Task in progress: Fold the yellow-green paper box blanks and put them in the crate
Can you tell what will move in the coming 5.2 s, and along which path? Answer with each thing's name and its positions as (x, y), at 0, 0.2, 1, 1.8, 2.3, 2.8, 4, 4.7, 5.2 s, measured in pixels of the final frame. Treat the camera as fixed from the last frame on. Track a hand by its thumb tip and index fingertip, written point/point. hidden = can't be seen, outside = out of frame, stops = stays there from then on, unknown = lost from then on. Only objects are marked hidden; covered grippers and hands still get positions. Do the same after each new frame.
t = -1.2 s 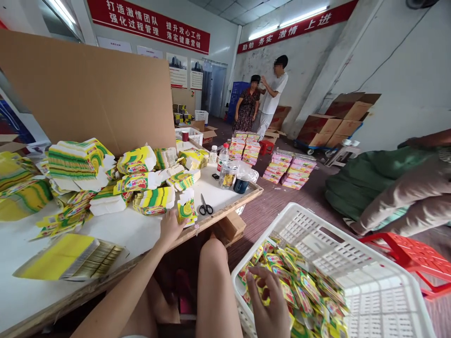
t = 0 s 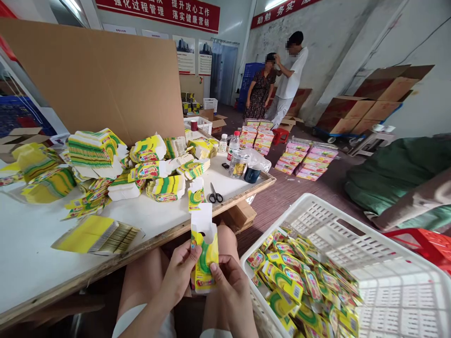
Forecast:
yellow-green paper box blank: (204, 253) (207, 255) (177, 326) (173, 324) (176, 315) (186, 317) (302, 276) hidden hidden
yellow-green paper box blank: hidden hidden hidden hidden hidden hidden (196, 197) (229, 248) (202, 266)
left hand: (204, 245)/(211, 243) (204, 247)/(202, 236) (171, 315)/(176, 270) (169, 308)/(179, 267) (173, 304)/(180, 266) (182, 301)/(184, 264) (191, 199)/(188, 196) (220, 261)/(218, 264) (206, 253)/(216, 244)
right hand: (213, 262)/(213, 264) (212, 261)/(214, 269) (191, 289)/(186, 294) (186, 300)/(185, 275) (188, 294)/(185, 273) (196, 283)/(190, 265) (313, 269)/(310, 262) (242, 250)/(240, 245) (211, 263)/(210, 256)

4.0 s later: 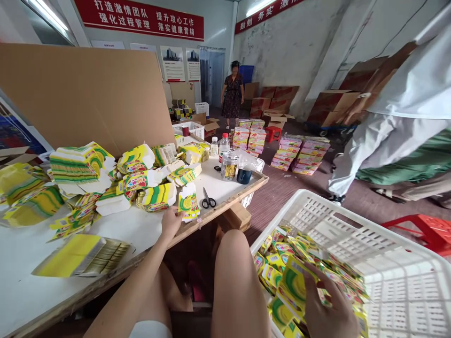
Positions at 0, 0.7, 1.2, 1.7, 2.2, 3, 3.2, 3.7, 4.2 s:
yellow-green paper box blank: (188, 205) (222, 257) (194, 280) (200, 276) (201, 304) (201, 299) (201, 303) (289, 275) hidden
left hand: (183, 207)/(180, 204) (208, 273)/(208, 277) (192, 267)/(204, 255) (194, 278)/(188, 250) (197, 299)/(194, 257) (195, 288)/(198, 260) (195, 290)/(196, 261) (194, 226)/(188, 210) (181, 207)/(178, 204)
right hand: (307, 272)/(305, 264) (230, 259)/(230, 253) (199, 277)/(200, 268) (206, 276)/(210, 255) (211, 271)/(208, 257) (201, 278)/(203, 259) (202, 276)/(202, 259) (266, 263)/(270, 255) (247, 268)/(244, 263)

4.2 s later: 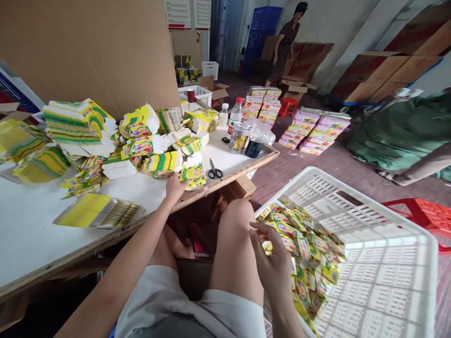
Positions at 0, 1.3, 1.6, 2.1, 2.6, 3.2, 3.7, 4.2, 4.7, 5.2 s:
yellow-green paper box blank: (190, 172) (218, 233) (220, 229) (225, 247) (224, 246) (222, 242) hidden hidden hidden hidden
left hand: (187, 175)/(184, 172) (215, 231)/(222, 231) (216, 226)/(213, 213) (220, 244)/(217, 220) (220, 241)/(225, 219) (221, 239)/(224, 217) (199, 178)/(190, 171) (186, 178)/(182, 174) (193, 174)/(189, 170) (195, 172)/(191, 169)
right hand: (254, 230)/(251, 226) (224, 228)/(222, 231) (227, 225)/(229, 219) (236, 225)/(232, 226) (231, 234)/(231, 222) (231, 234)/(232, 226) (273, 230)/(288, 221) (248, 226)/(249, 220) (232, 219)/(232, 218) unknown

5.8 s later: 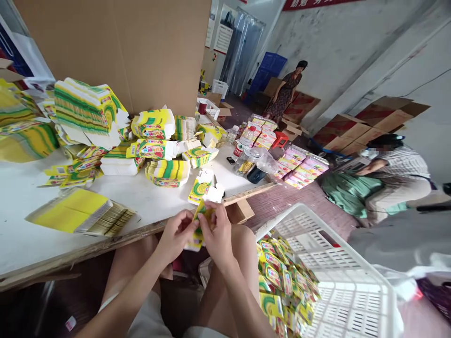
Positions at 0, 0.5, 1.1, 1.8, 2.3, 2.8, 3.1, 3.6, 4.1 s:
yellow-green paper box blank: (200, 223) (198, 249) (210, 290) (220, 273) (216, 272) (214, 267) (221, 268) (332, 303) hidden
left hand: (200, 218)/(196, 224) (196, 238)/(205, 239) (209, 287)/(208, 258) (216, 270)/(220, 243) (217, 269)/(218, 240) (216, 266)/(218, 236) (224, 262)/(225, 235) (215, 201)/(207, 185) (198, 192)/(196, 191)
right hand: (202, 214)/(203, 204) (206, 242)/(206, 235) (224, 263)/(216, 264) (224, 260)/(226, 244) (218, 256)/(222, 239) (218, 254)/(222, 235) (234, 248)/(231, 239) (310, 282)/(320, 278) (269, 265)/(267, 257)

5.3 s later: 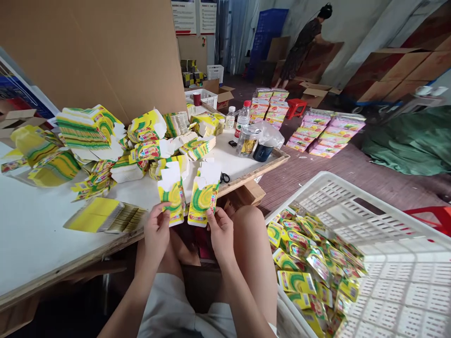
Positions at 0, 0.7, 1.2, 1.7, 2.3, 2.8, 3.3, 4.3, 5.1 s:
small stack of yellow-green box blanks: (187, 197) (193, 231) (140, 203) (92, 216) (200, 178) (206, 177) stops
yellow-green paper box blank: hidden hidden hidden hidden hidden hidden hidden (192, 205) (189, 255)
left hand: (174, 210)/(170, 204) (189, 230)/(188, 235) (143, 212)/(145, 213) (93, 212)/(92, 216) (195, 176)/(196, 179) (199, 174)/(196, 170) unknown
right hand: (208, 209)/(204, 212) (205, 213)/(204, 219) (228, 216)/(229, 225) (276, 175)/(268, 183) (229, 175)/(229, 173) (212, 176)/(214, 173) unknown

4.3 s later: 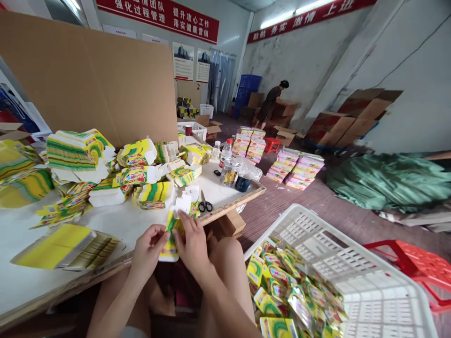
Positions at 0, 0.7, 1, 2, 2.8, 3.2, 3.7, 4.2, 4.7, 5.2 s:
yellow-green paper box blank: (173, 235) (162, 295) (166, 288) (177, 311) (178, 295) (195, 296) (263, 289) hidden hidden hidden
yellow-green paper box blank: hidden (187, 208) (187, 208) (187, 208) (187, 208) (187, 208) (189, 206) (200, 251) (171, 312) (180, 294)
left hand: (172, 231)/(168, 232) (158, 282)/(170, 281) (164, 277)/(176, 268) (171, 305)/(177, 257) (177, 287)/(182, 259) (195, 283)/(198, 256) (184, 213)/(181, 208) (178, 246)/(182, 241) (171, 295)/(187, 293) (170, 279)/(191, 277)
right hand: (179, 227)/(179, 211) (169, 274)/(169, 271) (180, 276)/(184, 261) (194, 277)/(194, 260) (186, 281)/(189, 259) (204, 274)/(202, 265) (254, 279)/(256, 271) (202, 270)/(202, 247) (179, 285)/(181, 276) (189, 281)/(188, 283)

